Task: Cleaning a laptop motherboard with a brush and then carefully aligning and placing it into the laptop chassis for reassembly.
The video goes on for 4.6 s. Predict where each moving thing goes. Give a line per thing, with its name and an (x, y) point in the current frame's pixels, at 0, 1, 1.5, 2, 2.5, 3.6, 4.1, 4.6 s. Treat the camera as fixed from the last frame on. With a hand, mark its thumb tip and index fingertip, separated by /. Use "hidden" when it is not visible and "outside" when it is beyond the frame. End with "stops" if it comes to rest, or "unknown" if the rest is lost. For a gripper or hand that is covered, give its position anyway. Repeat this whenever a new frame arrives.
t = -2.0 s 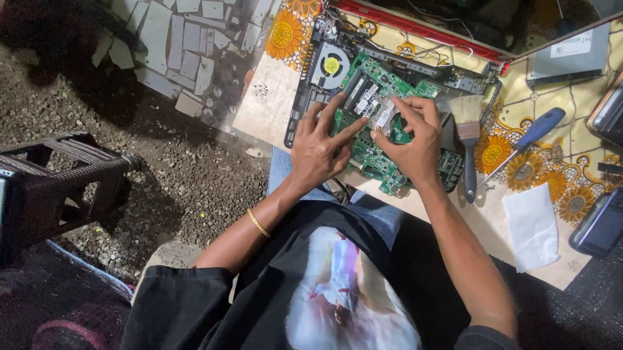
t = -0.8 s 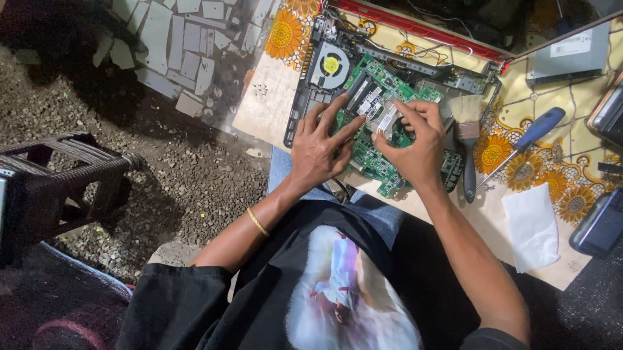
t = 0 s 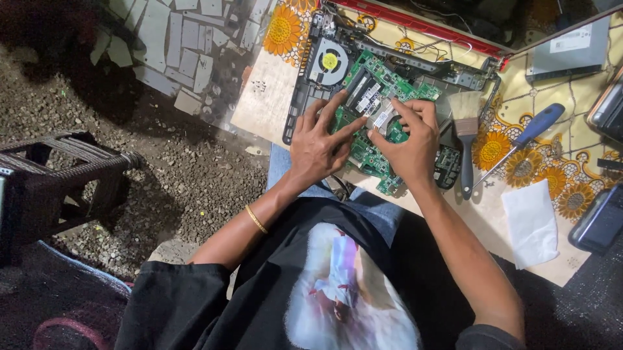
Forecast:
blue-handled screwdriver: (527, 137) (527, 137) (527, 137) (549, 145) (523, 136) (414, 116) hidden hidden
green laptop motherboard with heatsink: (380, 120) (383, 121) (390, 122) (387, 124) (382, 121) (385, 179) stops
left hand: (347, 138)/(366, 116) (345, 138)/(362, 120) (348, 140)/(363, 122) (346, 139)/(361, 119) (343, 138)/(360, 119) (341, 122)/(356, 93) (414, 127)/(419, 112) (440, 144)/(426, 101)
right hand: (373, 133)/(395, 100) (414, 135)/(458, 119) (476, 143)/(495, 139) (557, 113)/(579, 105) (608, 131)/(506, 132) (416, 119)/(386, 127) (457, 130)/(387, 117) (399, 122)/(446, 94)

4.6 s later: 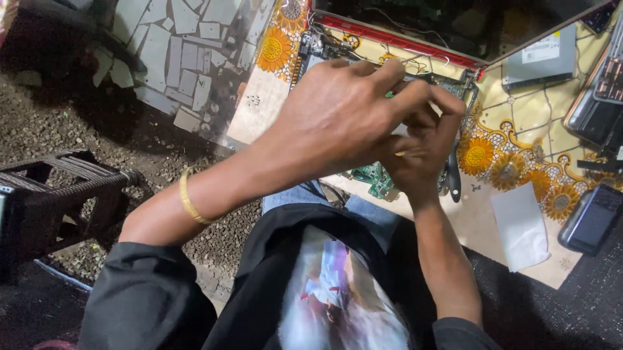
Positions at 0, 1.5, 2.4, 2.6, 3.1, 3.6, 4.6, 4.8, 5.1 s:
left hand: (418, 139)/(402, 101) (419, 106)/(384, 100) (382, 128)/(407, 117) (397, 120)/(399, 108) (400, 125)/(428, 97) (402, 126)/(428, 92) (409, 114)/(417, 83) (400, 141)/(409, 114) (395, 145)/(411, 123)
right hand: (381, 123)/(420, 94) (366, 135)/(389, 129) (363, 131)/(391, 88) (375, 112)/(380, 104) (375, 134)/(392, 99) (391, 115)/(393, 105) (381, 92)/(394, 93) (371, 140)/(384, 96) (373, 139)/(404, 127)

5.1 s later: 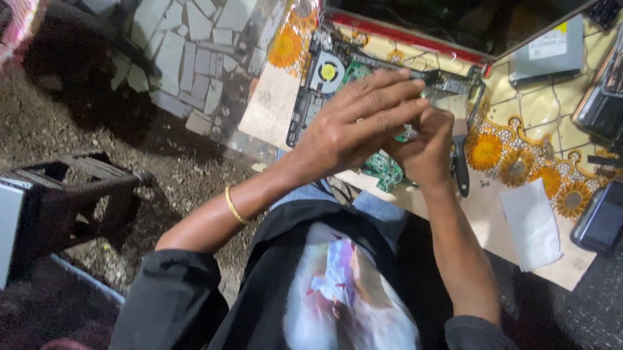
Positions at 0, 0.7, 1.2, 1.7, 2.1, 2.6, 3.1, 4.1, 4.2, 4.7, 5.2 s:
blue-handled screwdriver: hidden (415, 93) (419, 98) (419, 112) (419, 125) (426, 114) (433, 103) hidden hidden hidden (462, 83)
left hand: (402, 129)/(418, 103) (411, 101)/(427, 69) (429, 121)/(450, 91) (447, 133)/(455, 112) (441, 145)/(464, 119) (436, 123)/(465, 91) (445, 123)/(458, 97) (467, 132)/(467, 111) (462, 128)/(480, 101) (451, 135)/(466, 100) (474, 88)/(495, 55)
right hand: (380, 129)/(410, 116) (391, 138)/(391, 123) (395, 133)/(393, 133) (402, 149)/(405, 135) (406, 135)/(430, 114) (415, 127)/(428, 121) (419, 109)/(431, 98) (425, 113)/(431, 115) (414, 116)/(425, 106) (428, 135)/(430, 120) (447, 94)/(449, 69)

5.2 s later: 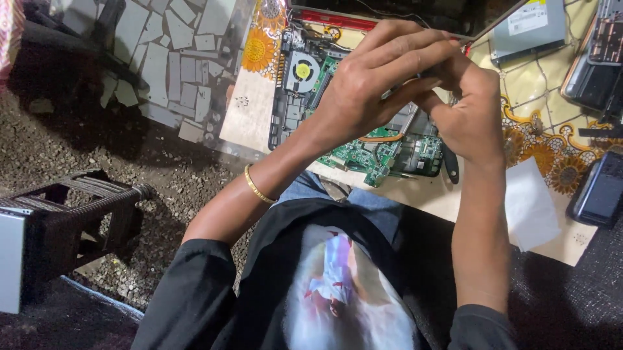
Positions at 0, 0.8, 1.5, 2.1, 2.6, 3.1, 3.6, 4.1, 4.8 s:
blue-handled screwdriver: (428, 74) (428, 77) (419, 66) (429, 40) (426, 50) hidden hidden hidden (446, 60)
left hand: (438, 79)/(453, 44) (438, 81)/(450, 47) (444, 84)/(456, 58) (438, 73)/(454, 44) (432, 61)/(454, 22) (438, 68)/(458, 44) (451, 80)/(453, 61) (444, 55)/(468, 15) (442, 67)/(459, 35)
right hand: (417, 86)/(416, 60) (414, 90)/(416, 66) (403, 83)/(429, 72) (403, 74)/(420, 49) (403, 86)/(416, 43) (403, 88)/(417, 50) (405, 71)/(411, 67) (408, 82)/(416, 54) (402, 79)/(425, 35)

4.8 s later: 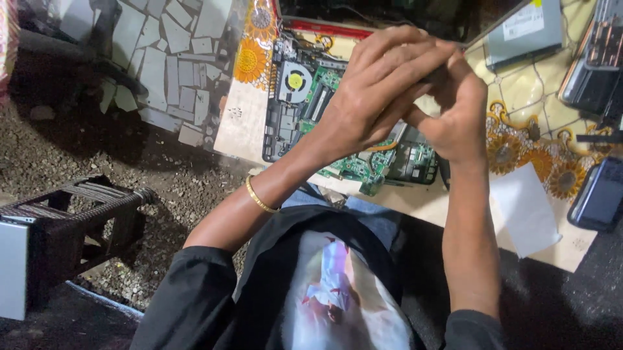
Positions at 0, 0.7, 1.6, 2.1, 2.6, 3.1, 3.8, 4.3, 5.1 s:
blue-handled screwdriver: (434, 76) hidden (406, 65) (379, 42) (373, 40) hidden hidden hidden hidden
left hand: (429, 84)/(445, 52) (424, 77)/(433, 43) (410, 96)/(432, 57) (383, 66)/(396, 29) (377, 66)/(395, 32) (373, 75)/(391, 36) (375, 59)/(385, 18) (400, 59)/(405, 30) (380, 64)/(397, 42)
right hand: (391, 92)/(412, 49) (389, 89)/(403, 64) (394, 100)/(399, 92) (370, 78)/(368, 61) (367, 78)/(371, 60) (357, 87)/(363, 61) (353, 79)/(360, 50) (368, 56)/(366, 51) (362, 71)/(370, 70)

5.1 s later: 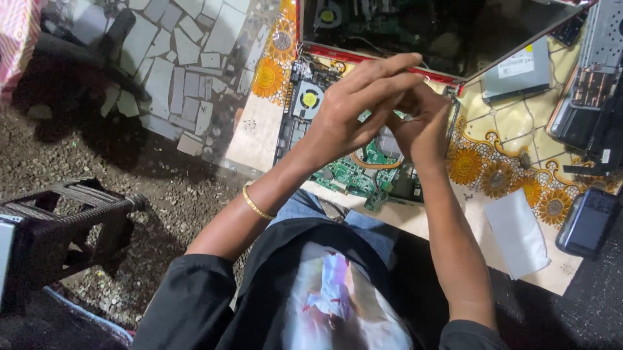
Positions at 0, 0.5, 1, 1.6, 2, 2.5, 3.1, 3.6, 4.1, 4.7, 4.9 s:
blue-handled screwdriver: hidden (390, 88) (310, 77) (224, 118) (258, 135) (243, 136) (361, 160) (360, 171) (353, 173) (345, 176) (342, 178)
green laptop motherboard with heatsink: (358, 160) (358, 160) (358, 160) (355, 147) (358, 148) (387, 160) (494, 192) (446, 175) (378, 170) (375, 142) (391, 143)
left hand: (399, 91)/(418, 74) (403, 98)/(408, 88) (314, 78)/(292, 53) (207, 134)/(192, 140) (253, 150)/(242, 139) (248, 156)/(237, 139) (344, 175)/(350, 153) (351, 183)/(355, 163) (323, 154)/(323, 135) (323, 167)/(314, 145) (331, 162)/(318, 131)
right hand: (378, 96)/(385, 95) (377, 97)/(390, 109) (402, 142)/(415, 126) (382, 189)/(397, 181) (384, 188)/(398, 181) (424, 198)/(438, 181) (525, 238)/(536, 217) (497, 210)/(506, 195) (448, 156)/(449, 143) (414, 144)/(431, 121) (432, 152)/(456, 124)

